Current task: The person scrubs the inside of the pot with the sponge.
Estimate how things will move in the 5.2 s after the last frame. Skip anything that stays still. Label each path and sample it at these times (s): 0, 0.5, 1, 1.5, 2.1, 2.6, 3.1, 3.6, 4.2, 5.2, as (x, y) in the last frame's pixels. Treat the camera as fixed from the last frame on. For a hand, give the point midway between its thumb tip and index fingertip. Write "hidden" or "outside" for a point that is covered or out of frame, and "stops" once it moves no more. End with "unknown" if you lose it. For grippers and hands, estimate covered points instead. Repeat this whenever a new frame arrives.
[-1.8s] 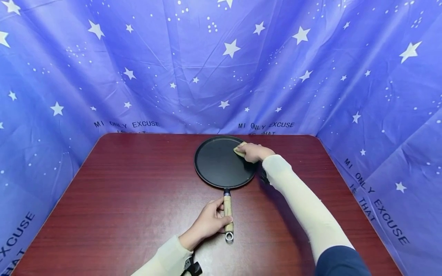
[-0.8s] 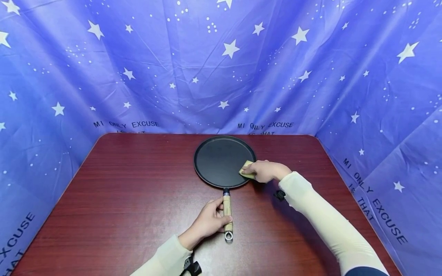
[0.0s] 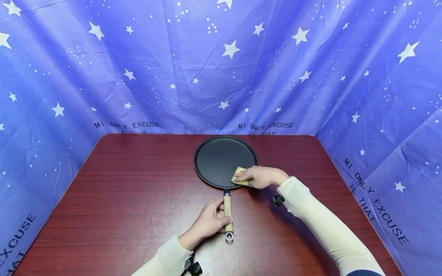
yellow sponge: (241, 176) (226, 178) (210, 173) (204, 165) (204, 154) (211, 145) (220, 143) (234, 146) (243, 155) (243, 171)
right hand: (244, 183) (229, 186) (213, 179) (206, 171) (206, 158) (211, 150) (221, 147) (235, 148) (246, 158) (244, 176)

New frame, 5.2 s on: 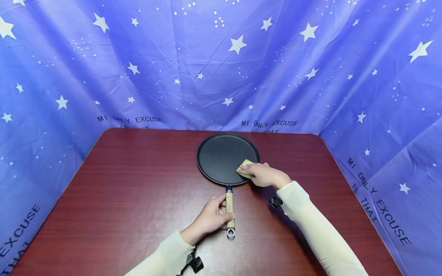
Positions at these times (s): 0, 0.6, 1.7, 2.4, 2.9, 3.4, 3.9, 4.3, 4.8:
yellow sponge: (246, 169) (233, 174) (213, 156) (221, 146) (234, 147) (241, 156) (242, 164) (233, 169) (215, 164)
right hand: (247, 174) (235, 181) (215, 160) (223, 150) (235, 150) (243, 159) (245, 169) (236, 175) (218, 171)

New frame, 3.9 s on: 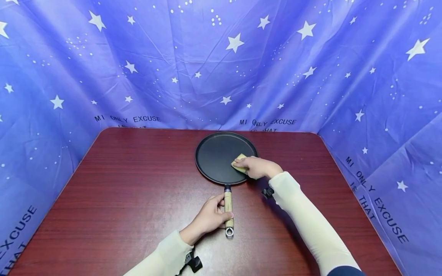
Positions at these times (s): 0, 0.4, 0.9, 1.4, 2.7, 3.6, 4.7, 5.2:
yellow sponge: (240, 163) (231, 169) (213, 164) (209, 155) (239, 151) (236, 169) (220, 150) (234, 151)
right hand: (243, 168) (234, 174) (216, 170) (212, 159) (241, 154) (238, 174) (222, 154) (236, 154)

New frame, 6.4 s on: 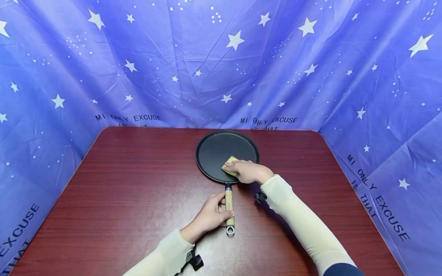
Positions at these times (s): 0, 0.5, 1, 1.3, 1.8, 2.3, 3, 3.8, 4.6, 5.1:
yellow sponge: (231, 166) (220, 159) (220, 149) (227, 147) (238, 151) (240, 158) (223, 168) (206, 160) (207, 145) (220, 138)
right hand: (233, 172) (221, 165) (221, 154) (228, 151) (240, 154) (242, 163) (226, 174) (209, 166) (208, 149) (220, 142)

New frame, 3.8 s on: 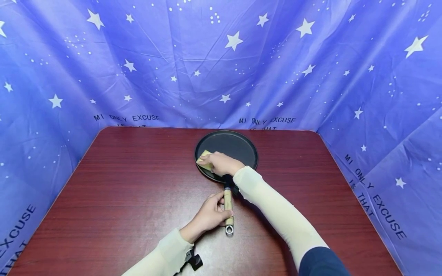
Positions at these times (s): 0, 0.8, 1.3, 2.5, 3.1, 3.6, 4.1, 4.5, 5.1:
yellow sponge: (205, 160) (205, 145) (218, 138) (236, 151) (223, 161) (207, 161) (204, 155) (204, 149) (216, 138)
right hand: (208, 166) (207, 149) (219, 142) (236, 156) (224, 168) (207, 167) (203, 162) (204, 154) (214, 141)

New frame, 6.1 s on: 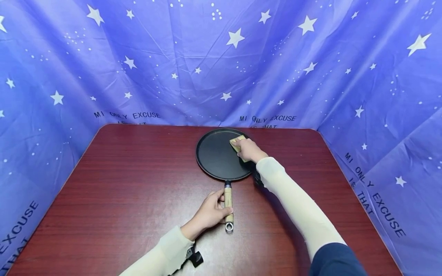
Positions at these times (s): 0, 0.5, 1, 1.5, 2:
yellow sponge: (238, 144) (234, 154) (228, 158) (211, 158) (208, 148)
right hand: (238, 148) (233, 160) (227, 164) (209, 164) (209, 152)

